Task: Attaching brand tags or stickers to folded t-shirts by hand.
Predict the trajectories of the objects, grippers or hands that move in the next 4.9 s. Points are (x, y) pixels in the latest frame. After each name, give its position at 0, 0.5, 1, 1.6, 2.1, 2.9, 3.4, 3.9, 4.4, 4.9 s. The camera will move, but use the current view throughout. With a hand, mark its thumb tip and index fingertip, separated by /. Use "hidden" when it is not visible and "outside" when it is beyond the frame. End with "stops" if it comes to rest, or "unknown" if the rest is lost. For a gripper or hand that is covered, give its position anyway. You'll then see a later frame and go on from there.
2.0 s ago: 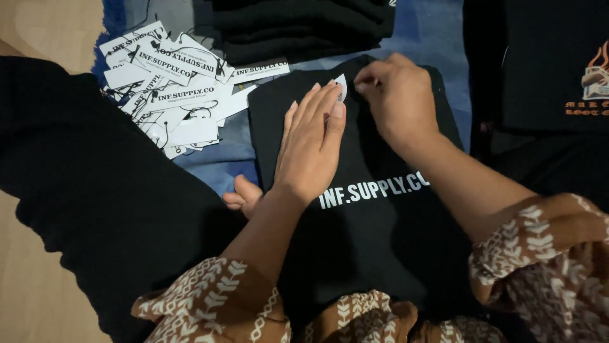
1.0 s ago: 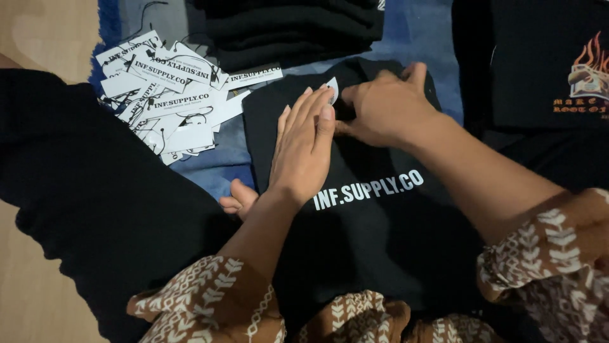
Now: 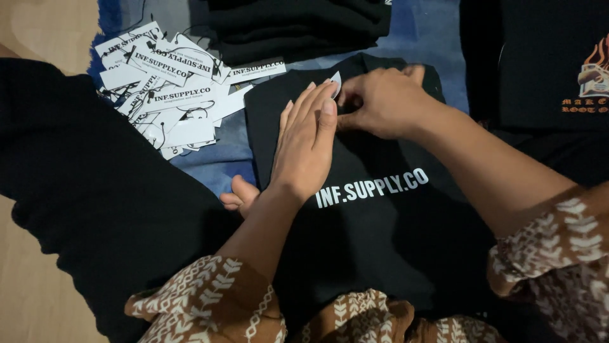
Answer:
right hand: (332, 126)/(348, 112) (331, 125)/(357, 110) (337, 117)/(348, 114) (342, 116)/(353, 103) (337, 121)/(341, 96) (333, 113)/(351, 92) (330, 115)/(340, 108) (336, 112)/(342, 103) (336, 111)/(344, 97) (335, 123)/(367, 105)

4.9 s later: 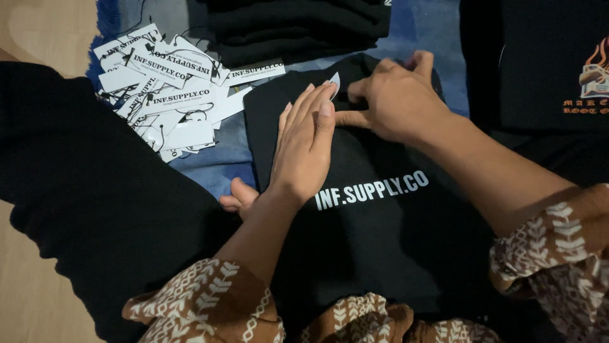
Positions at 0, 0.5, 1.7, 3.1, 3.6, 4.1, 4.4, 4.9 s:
white brand hang tag: (335, 84) (334, 83) (331, 82) (339, 77) (340, 78) (343, 78) (345, 80) (350, 100)
left hand: (327, 106)/(334, 87) (326, 104)/(333, 87) (324, 104)/(334, 84) (326, 103)/(335, 85) (328, 103)/(337, 87) (336, 102)/(337, 84) stops
right hand: (332, 124)/(364, 106) (334, 109)/(349, 105) (368, 91)/(362, 73) (339, 125)/(341, 93) (338, 130)/(342, 102) (347, 124)/(349, 101) (352, 123)/(349, 92) (363, 113)/(372, 73)

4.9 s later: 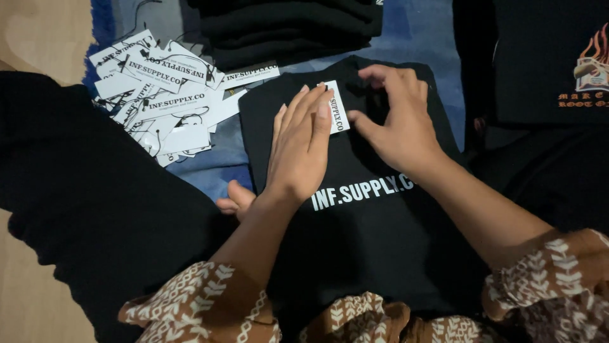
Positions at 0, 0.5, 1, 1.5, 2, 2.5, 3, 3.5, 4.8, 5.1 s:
folded black t-shirt with INF.SUPPLY.CO print: (361, 188) (361, 188) (361, 188) (361, 188) (361, 179) (355, 178) (355, 176) (352, 176) (351, 179) (355, 176)
left hand: (328, 104)/(330, 92) (343, 128)/(331, 96) (315, 113)/(313, 90) (269, 119)/(244, 104) (271, 105)/(246, 104) (273, 124)/(242, 137) (276, 120)/(244, 120) (276, 131)/(239, 130) (277, 134)/(236, 114) (314, 113)/(277, 71)
right hand: (355, 116)/(362, 76) (364, 104)/(367, 72) (376, 97)/(380, 70) (397, 99)/(422, 78) (397, 94)/(419, 87) (399, 104)/(430, 102) (398, 110)/(425, 101) (401, 117)/(429, 103) (403, 136)/(426, 101) (430, 118)/(432, 51)

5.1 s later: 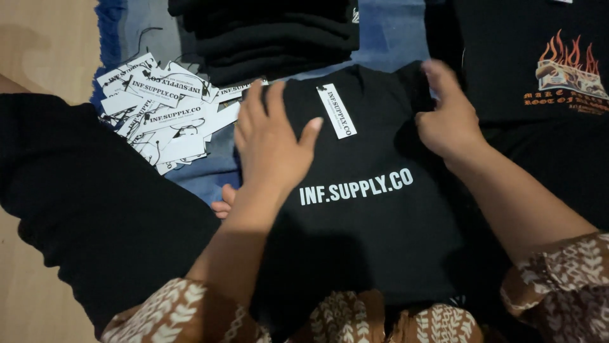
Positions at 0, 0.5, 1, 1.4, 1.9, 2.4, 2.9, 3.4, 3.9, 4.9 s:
white brand hang tag: (337, 111) (337, 111) (328, 99) (327, 101) (328, 100) (330, 103) (334, 112) stops
left hand: (314, 124)/(279, 84) (360, 145)/(336, 95) (340, 111)/(331, 92) (340, 110)/(330, 92) (341, 110)/(331, 92) (341, 108)/(332, 95) (308, 106)/(307, 78) (272, 131)/(243, 126) (277, 131)/(267, 141) (265, 128)/(225, 115)
right hand: (427, 127)/(427, 64) (374, 129)/(354, 97) (374, 130)/(340, 100) (371, 128)/(340, 104) (370, 133)/(334, 107) (386, 119)/(354, 89) (371, 110)/(382, 75) (399, 114)/(428, 85) (405, 119)/(419, 111) (413, 125)/(412, 90)

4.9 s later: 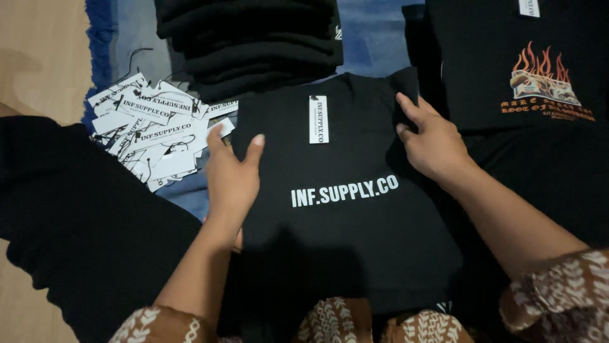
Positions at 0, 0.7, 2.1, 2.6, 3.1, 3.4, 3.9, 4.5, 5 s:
folded black t-shirt with INF.SUPPLY.CO print: (344, 192) (361, 189) (410, 168) (477, 143) (483, 109) (488, 110) (510, 81) (506, 76) (517, 18)
left hand: (257, 138)/(218, 127) (287, 132)/(284, 100) (324, 91)/(306, 21) (365, 63)/outside (406, 94)/(350, 82) (404, 71)/(366, 62) (403, 54)/(362, 57) (424, 84)/(382, 13) (512, 93)/(468, 31)
right hand: (401, 129)/(399, 96) (418, 122)/(407, 90) (487, 98)/(474, 53) (587, 65)/(568, 9) (568, 94)/outside (576, 106)/(599, 82) outside (589, 84)/outside (519, 87)/(529, 51)

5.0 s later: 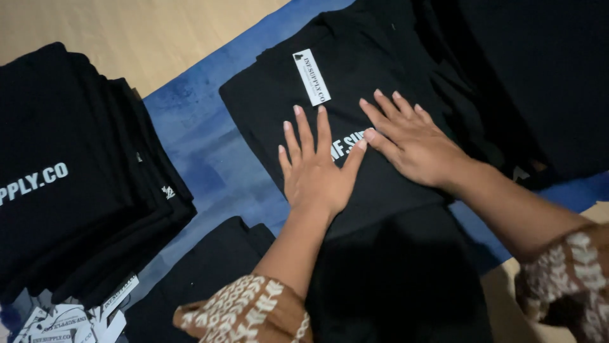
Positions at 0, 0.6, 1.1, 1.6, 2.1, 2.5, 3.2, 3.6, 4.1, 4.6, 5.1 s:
white brand hang tag: hidden hidden hidden hidden hidden hidden (153, 260) (216, 204) (232, 207) (219, 218) (222, 218)
left hand: (362, 141)/(319, 111) (340, 177)/(316, 153) (269, 207)/(244, 191) (257, 220)/(241, 198) (225, 221)/(226, 211) (175, 266)/(154, 267) (176, 252)/(178, 267) (206, 202)/(213, 212) (198, 214)/(206, 210) (187, 231)/(199, 228) (178, 231)/(192, 230)
right hand: (367, 134)/(366, 106) (346, 155)/(350, 125) (289, 205)/(279, 179) (273, 212)/(265, 188) (275, 214)/(254, 191) (275, 216)/(254, 195) (276, 216)/(254, 196) (265, 223)/(247, 203) (251, 217)/(266, 224) (259, 192)/(267, 210) (257, 189)/(271, 205)

